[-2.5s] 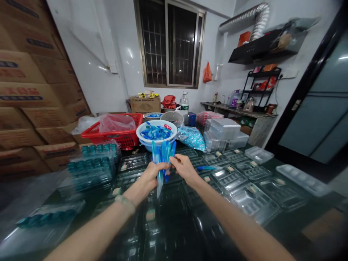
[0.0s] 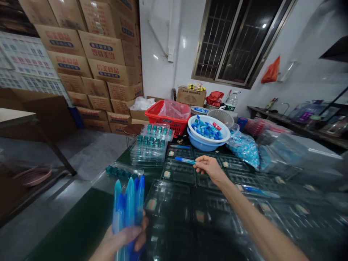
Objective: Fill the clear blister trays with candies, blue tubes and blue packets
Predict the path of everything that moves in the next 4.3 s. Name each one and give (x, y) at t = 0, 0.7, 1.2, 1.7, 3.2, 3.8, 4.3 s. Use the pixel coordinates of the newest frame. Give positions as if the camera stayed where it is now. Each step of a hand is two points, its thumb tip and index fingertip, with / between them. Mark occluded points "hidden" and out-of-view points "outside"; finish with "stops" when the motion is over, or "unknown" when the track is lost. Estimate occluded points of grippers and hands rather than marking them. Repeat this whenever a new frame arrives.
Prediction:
bunch of blue tubes: (128, 214) (125, 210) (136, 230) (86, 241) outside outside (125, 244)
blue tube: (186, 160) (182, 166) stops
blue tube: hidden hidden (157, 192) (190, 191) (177, 189) stops
blue tube: hidden hidden hidden hidden (195, 237) (184, 236) (171, 233)
left hand: (142, 225)/(145, 213) (136, 202)/(137, 195) (151, 240)/(157, 220) (108, 236)/(113, 218) outside (85, 253)/(87, 248) (137, 220)/(137, 223)
right hand: (195, 163)/(195, 162) (161, 216)/(159, 217) (153, 195)/(154, 199) (200, 193)/(199, 189) (200, 232)/(197, 227) (196, 247)/(192, 242) outside

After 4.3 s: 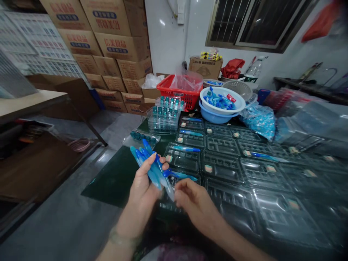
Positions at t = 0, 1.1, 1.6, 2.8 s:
bunch of blue tubes: (151, 167) (143, 158) (168, 166) (191, 161)
blue tube: hidden (235, 178) (232, 185) (244, 185)
left hand: (157, 155)/(158, 157) (153, 156)/(154, 150) (178, 162)/(180, 157) (205, 162)/(201, 161)
right hand: (178, 192)/(176, 194) (252, 192)/(248, 189) (252, 193)/(247, 190) (217, 183)/(216, 190)

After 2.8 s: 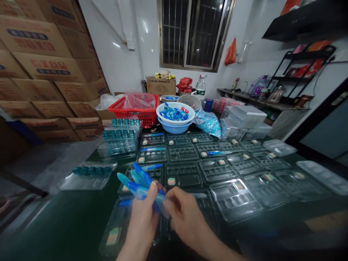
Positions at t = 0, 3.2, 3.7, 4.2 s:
bunch of blue tubes: (142, 186) hidden hidden (101, 190)
blue tube: (159, 203) (180, 164) stops
blue tube: hidden (175, 159) (177, 135) (177, 133)
right hand: (168, 201)/(168, 209) (183, 149)/(183, 152) (182, 131)/(183, 132) (174, 140)/(172, 139)

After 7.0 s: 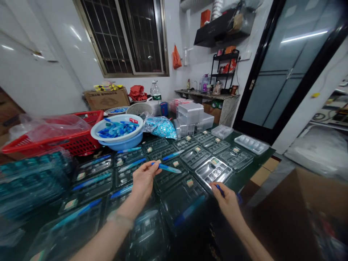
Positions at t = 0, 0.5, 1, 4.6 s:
blue tube: (166, 168) (172, 175) (174, 179) hidden
left hand: (159, 162)/(157, 162) (165, 178)/(163, 178) (168, 171)/(169, 174) (114, 126)/(111, 125)

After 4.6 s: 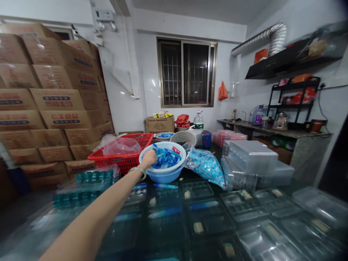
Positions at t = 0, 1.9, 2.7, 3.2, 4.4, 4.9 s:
bunch of blue tubes: (158, 154) (147, 158) (149, 203) (134, 227) hidden hidden
blue tube: hidden hidden (163, 224) (196, 182) stops
left hand: (162, 153)/(160, 150) (151, 150)/(153, 152) (162, 197)/(161, 195) (149, 221)/(149, 215) unknown

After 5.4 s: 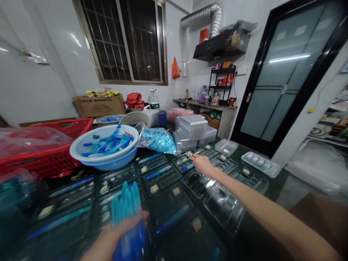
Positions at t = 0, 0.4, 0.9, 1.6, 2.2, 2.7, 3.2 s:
bunch of blue tubes: (128, 220) (160, 214) (156, 227) (186, 240) (181, 241) (205, 250) (204, 230)
left hand: (146, 213)/(142, 208) (176, 209)/(173, 204) (175, 220)/(167, 211) (208, 234)/(201, 230) (196, 235)/(193, 222) (222, 253)/(221, 234) (226, 237)/(216, 230)
right hand: (194, 165)/(189, 162) (173, 222)/(178, 229) (229, 184)/(226, 183) (203, 203)/(202, 210) (251, 203)/(246, 202) (232, 227)/(224, 218) (270, 186)/(272, 194)

